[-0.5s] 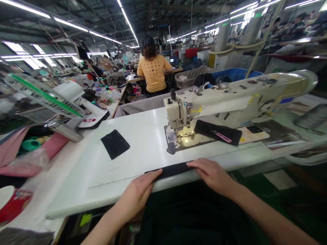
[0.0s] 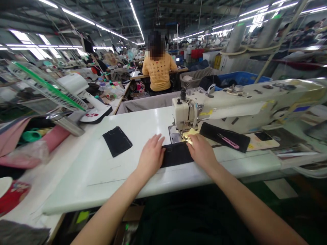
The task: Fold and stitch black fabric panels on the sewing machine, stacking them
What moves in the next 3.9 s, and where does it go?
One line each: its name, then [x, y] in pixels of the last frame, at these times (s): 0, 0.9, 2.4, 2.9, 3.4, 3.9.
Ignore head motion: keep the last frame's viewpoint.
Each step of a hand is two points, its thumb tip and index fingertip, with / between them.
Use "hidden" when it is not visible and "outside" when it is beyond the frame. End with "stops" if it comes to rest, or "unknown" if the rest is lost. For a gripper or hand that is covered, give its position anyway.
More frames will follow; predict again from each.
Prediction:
long black fabric panel: [175, 154] [161, 147] [161, 144] [161, 142] stops
left hand: [163, 150]/[164, 139] [177, 152]/[182, 142] [175, 148]/[184, 141] [175, 147]/[183, 140] [180, 159]/[185, 152] [182, 160]/[185, 150]
right hand: [186, 144]/[184, 139] [184, 153]/[182, 145] [184, 151]/[182, 144] [184, 150]/[182, 143] [189, 157]/[185, 150] [189, 153]/[185, 148]

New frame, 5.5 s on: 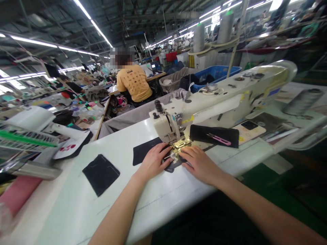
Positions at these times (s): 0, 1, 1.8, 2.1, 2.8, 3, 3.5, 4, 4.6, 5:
long black fabric panel: [150, 147] [181, 185] [182, 184] [181, 183] [180, 177] [182, 177] [178, 175] [175, 168] [169, 157] [168, 156]
left hand: [171, 159]/[173, 148] [173, 165]/[176, 158] [175, 164]/[178, 155] [175, 163]/[177, 153] [174, 159]/[176, 150] [177, 168]/[180, 159] [195, 212]/[198, 195] [191, 206]/[194, 188] [181, 186]/[185, 174] [180, 185]/[184, 172]
right hand: [183, 163]/[178, 155] [183, 165]/[179, 160] [180, 167]/[177, 162] [180, 167]/[176, 161] [179, 163]/[176, 158] [189, 164]/[180, 160] [206, 203]/[194, 195] [200, 194]/[189, 187] [189, 177]/[182, 173] [188, 176]/[182, 171]

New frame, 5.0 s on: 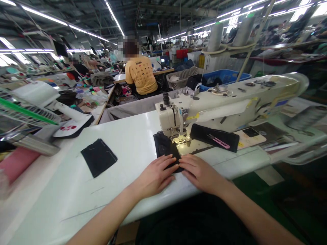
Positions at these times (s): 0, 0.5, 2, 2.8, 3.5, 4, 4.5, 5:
long black fabric panel: [167, 149] [166, 147] [163, 141] [163, 139] [159, 133] [154, 157] stops
left hand: [174, 178]/[180, 167] [173, 176]/[179, 165] [171, 164]/[176, 155] [172, 162]/[176, 155] [166, 144]/[170, 140] [169, 158]/[173, 152] [169, 160]/[176, 152] [169, 159]/[176, 150]
right hand: [184, 171]/[178, 166] [182, 169]/[177, 162] [179, 160]/[174, 153] [179, 159]/[175, 153] [179, 155]/[176, 149] [180, 154]/[176, 149] [183, 155]/[174, 153] [183, 155]/[174, 152]

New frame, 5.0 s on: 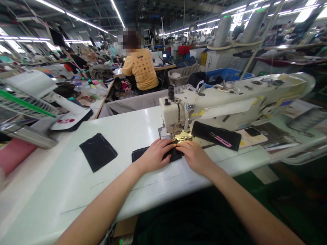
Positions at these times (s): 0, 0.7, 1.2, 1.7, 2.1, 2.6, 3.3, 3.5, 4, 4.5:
long black fabric panel: [155, 154] [156, 151] [155, 153] [156, 146] [152, 141] [151, 142] [148, 145] [148, 145] [148, 147] [153, 174]
left hand: [170, 155]/[177, 147] [170, 154]/[177, 146] [175, 166]/[181, 158] [173, 156]/[177, 150] [171, 149]/[175, 142] [170, 149]/[174, 141] [171, 151]/[174, 141] [170, 151]/[174, 141] [171, 151]/[172, 141] [170, 171]/[174, 166]
right hand: [184, 151]/[175, 149] [185, 152]/[175, 149] [187, 158]/[177, 155] [184, 149]/[177, 147] [182, 146]/[176, 143] [186, 149]/[178, 145] stops

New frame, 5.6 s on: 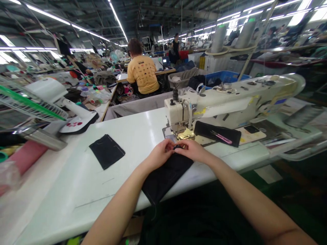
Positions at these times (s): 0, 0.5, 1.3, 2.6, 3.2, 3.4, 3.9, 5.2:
long black fabric panel: [166, 174] [167, 171] [148, 168] [146, 167] stops
left hand: [173, 151]/[174, 148] [172, 151]/[176, 150] [165, 163]/[165, 154] [186, 137]/[188, 139] [182, 130]/[179, 129] [183, 131]/[181, 123] [178, 140]/[174, 145] [183, 152]/[183, 156]
right hand: [175, 149]/[175, 146] [178, 140]/[181, 148] [190, 155]/[187, 155] [189, 194]/[181, 196] [195, 192]/[188, 197] [195, 194]/[188, 198] [202, 159]/[196, 150] [182, 142]/[180, 143]

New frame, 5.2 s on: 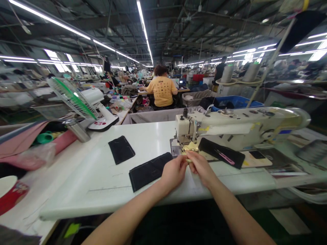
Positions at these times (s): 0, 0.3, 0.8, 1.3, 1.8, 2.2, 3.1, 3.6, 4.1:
pink thread snips: [226, 158] [226, 158] [226, 158] [228, 153] [220, 164] [208, 174] [213, 170] [210, 169] [206, 162]
left hand: [186, 162]/[185, 165] [188, 168]/[193, 166] [212, 211]/[215, 219] outside [197, 165]/[195, 168] [194, 164]/[193, 167] [199, 162]/[195, 166] [201, 164]/[196, 167] [175, 149]/[177, 152]
right hand: [186, 152]/[185, 153] [192, 161]/[190, 163] [226, 194]/[215, 195] [223, 151]/[223, 154] [220, 168]/[219, 166] [205, 173]/[201, 167] [204, 169]/[209, 167] [201, 164]/[201, 169] [201, 161]/[203, 157]

